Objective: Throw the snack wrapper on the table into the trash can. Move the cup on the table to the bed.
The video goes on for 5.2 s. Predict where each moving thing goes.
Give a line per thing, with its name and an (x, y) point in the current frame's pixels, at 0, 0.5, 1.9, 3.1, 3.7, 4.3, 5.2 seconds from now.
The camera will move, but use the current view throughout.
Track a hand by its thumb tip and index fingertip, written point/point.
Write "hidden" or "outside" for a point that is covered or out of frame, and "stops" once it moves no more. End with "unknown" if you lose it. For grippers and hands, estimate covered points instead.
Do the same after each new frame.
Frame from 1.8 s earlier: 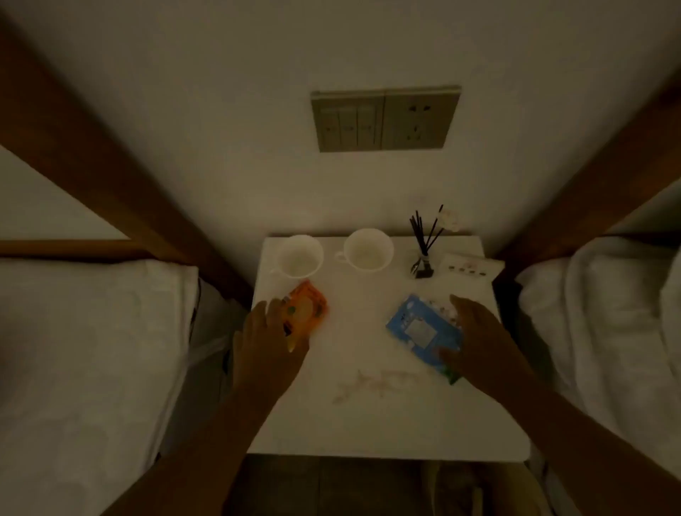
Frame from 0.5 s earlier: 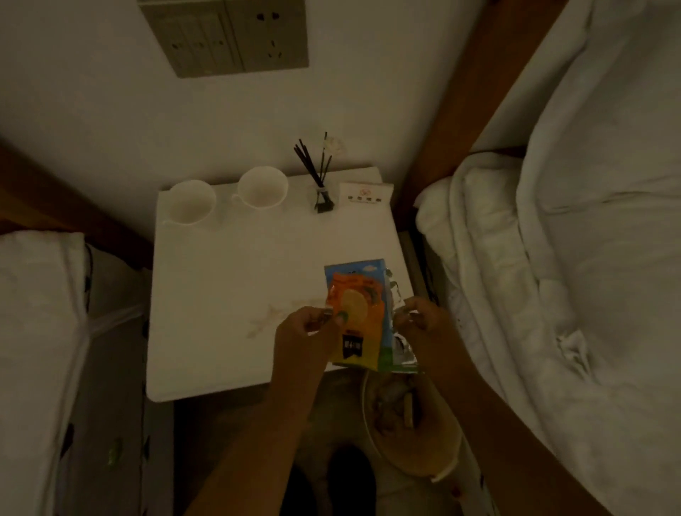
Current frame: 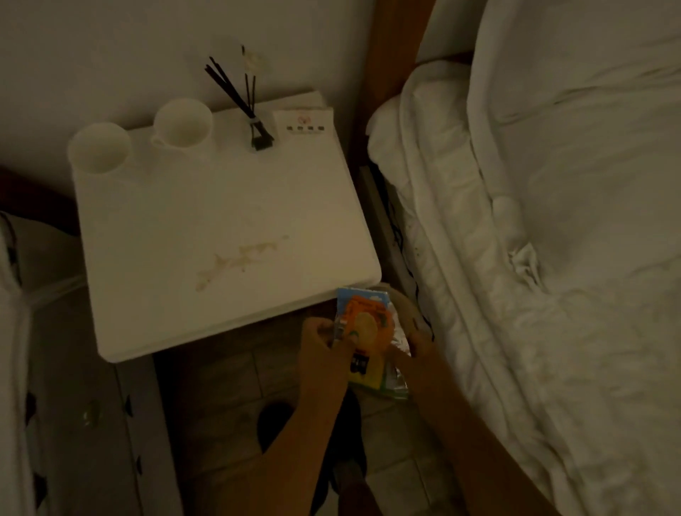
orange snack wrapper: (366, 337) (385, 355) hidden hidden hidden hidden hidden
blue snack wrapper: (392, 340) (387, 365) hidden hidden hidden hidden hidden
white cup: (102, 152) (102, 152) (102, 152) (107, 191) outside outside outside
white cup: (184, 127) (184, 127) (184, 127) (156, 164) outside outside outside
left hand: (351, 332)/(336, 328) (374, 356)/(367, 360) (177, 195)/(180, 213) (120, 208)/(53, 158) outside outside outside
right hand: (383, 342)/(385, 338) (398, 369)/(404, 368) (240, 191)/(236, 197) (161, 200)/(142, 127) outside outside outside

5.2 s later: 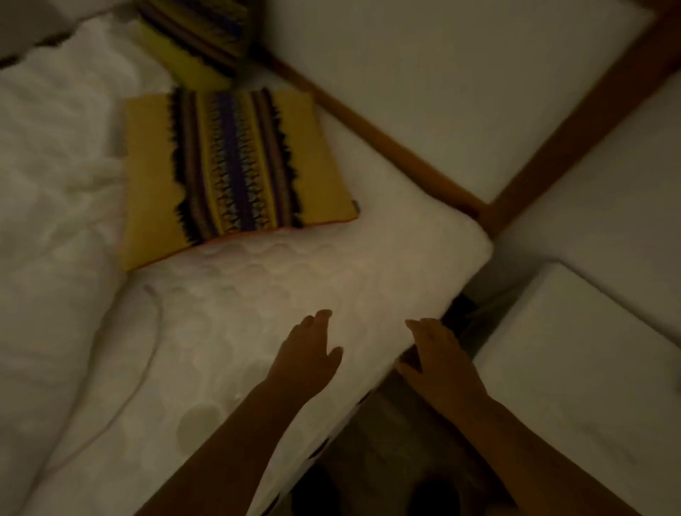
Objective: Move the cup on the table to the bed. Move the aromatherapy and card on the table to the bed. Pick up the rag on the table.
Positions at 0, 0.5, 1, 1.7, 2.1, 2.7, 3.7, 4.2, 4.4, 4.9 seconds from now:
reed diffuser with white flower: outside outside outside (626, 356) (451, 295) (328, 324) (326, 353) (326, 353) hidden hidden
small white printed card: outside outside outside outside (496, 294) (363, 304) hidden hidden hidden hidden
left hand: (342, 343)/(329, 307) (585, 392)/(581, 377) outside (637, 370)/(630, 343) (465, 303)/(456, 290) (340, 324)/(326, 311) (363, 493)/(340, 468) unknown
right hand: (393, 360)/(408, 316) (658, 438)/(664, 425) outside outside (513, 297)/(506, 287) (377, 292)/(368, 289) (410, 429)/(397, 411) unknown

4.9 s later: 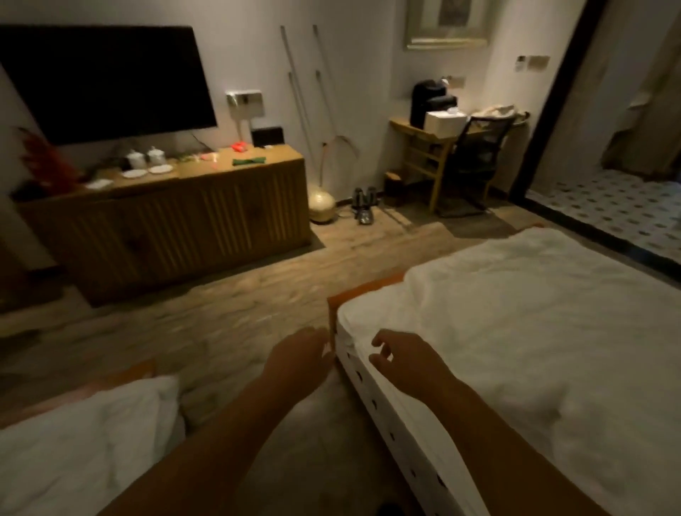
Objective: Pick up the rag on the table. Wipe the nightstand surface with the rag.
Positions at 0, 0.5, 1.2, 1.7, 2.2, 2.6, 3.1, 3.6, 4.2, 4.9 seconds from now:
dark green rag: (249, 161) (249, 161) (249, 161) (249, 161) (249, 161) (251, 159) (254, 170) (290, 171) (309, 211) (339, 301)
left hand: (333, 345)/(329, 336) (306, 220)/(299, 217) (249, 167)/(247, 167) (251, 146)/(250, 145) (249, 142)/(247, 140) (249, 156)/(247, 153) (250, 165)/(248, 166) (287, 163)/(286, 164) (311, 202)/(317, 203) (339, 278)/(353, 278)
right hand: (369, 352)/(371, 343) (329, 221)/(330, 217) (270, 168)/(272, 168) (265, 150)/(266, 150) (258, 141)/(259, 141) (253, 157)/(257, 156) (258, 165)/(258, 163) (291, 169)/(294, 169) (305, 202)/(302, 207) (335, 291)/(328, 306)

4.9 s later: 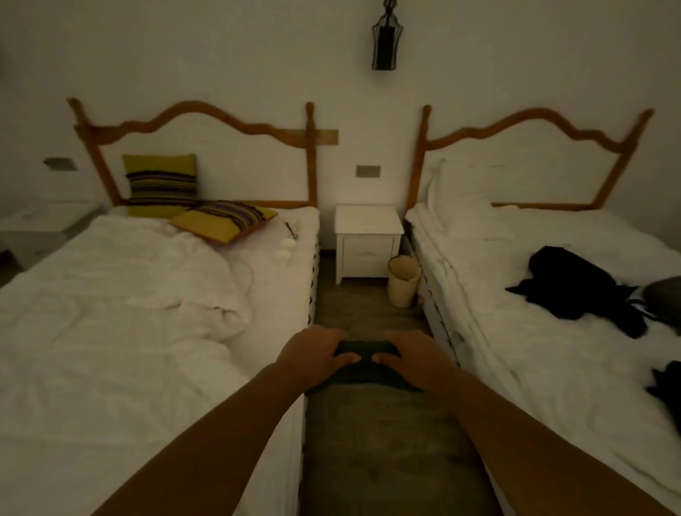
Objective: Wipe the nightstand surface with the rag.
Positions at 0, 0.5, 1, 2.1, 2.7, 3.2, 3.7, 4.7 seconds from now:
dark green rag: (364, 364) (385, 257) (378, 221) (362, 213) (361, 234) (361, 233) (374, 227) (378, 215)
left hand: (362, 355)/(343, 354) (383, 247)/(374, 246) (369, 213)/(368, 212) (354, 204)/(353, 206) (352, 223)/(351, 222) (357, 229)/(357, 226) (371, 220)/(371, 218) (374, 212)/(374, 208)
right hand: (370, 355)/(381, 355) (392, 251)/(396, 251) (385, 211)/(388, 212) (369, 205)/(373, 206) (367, 227)/(371, 227) (362, 222)/(361, 224) (373, 224)/(374, 219) (375, 212)/(377, 209)

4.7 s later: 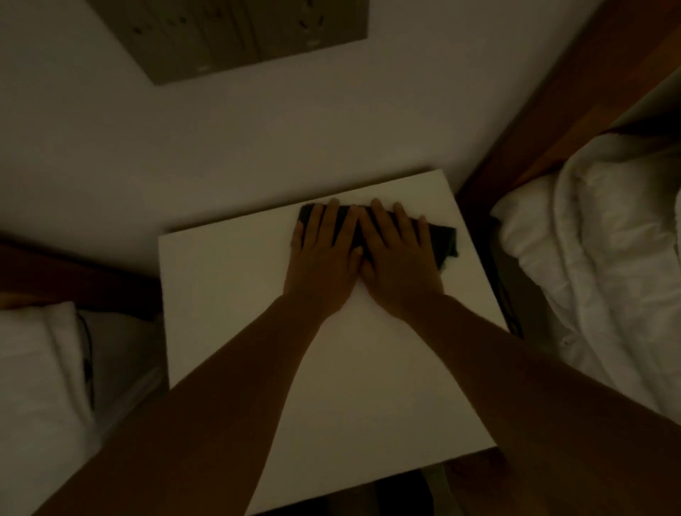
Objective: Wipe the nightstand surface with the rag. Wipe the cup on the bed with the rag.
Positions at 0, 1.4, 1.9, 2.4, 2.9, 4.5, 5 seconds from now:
dark green rag: (372, 234) (251, 509) hidden outside outside hidden hidden
left hand: (356, 247)/(349, 210) outside/(223, 506) unknown
right hand: (361, 252)/(365, 212) (263, 509)/(265, 492) unknown

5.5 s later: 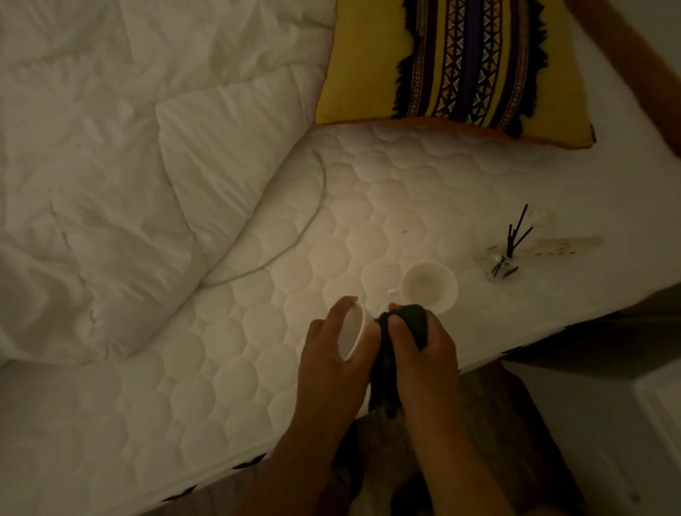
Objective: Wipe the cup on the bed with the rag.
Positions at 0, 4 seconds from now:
white cup: (356, 332) (333, 306)
white cup: (428, 287) (464, 329)
dark green rag: (395, 351) (482, 362)
left hand: (371, 325)/(358, 290) (474, 325)/(471, 332)
right hand: (392, 312)/(385, 310) (476, 309)/(471, 316)

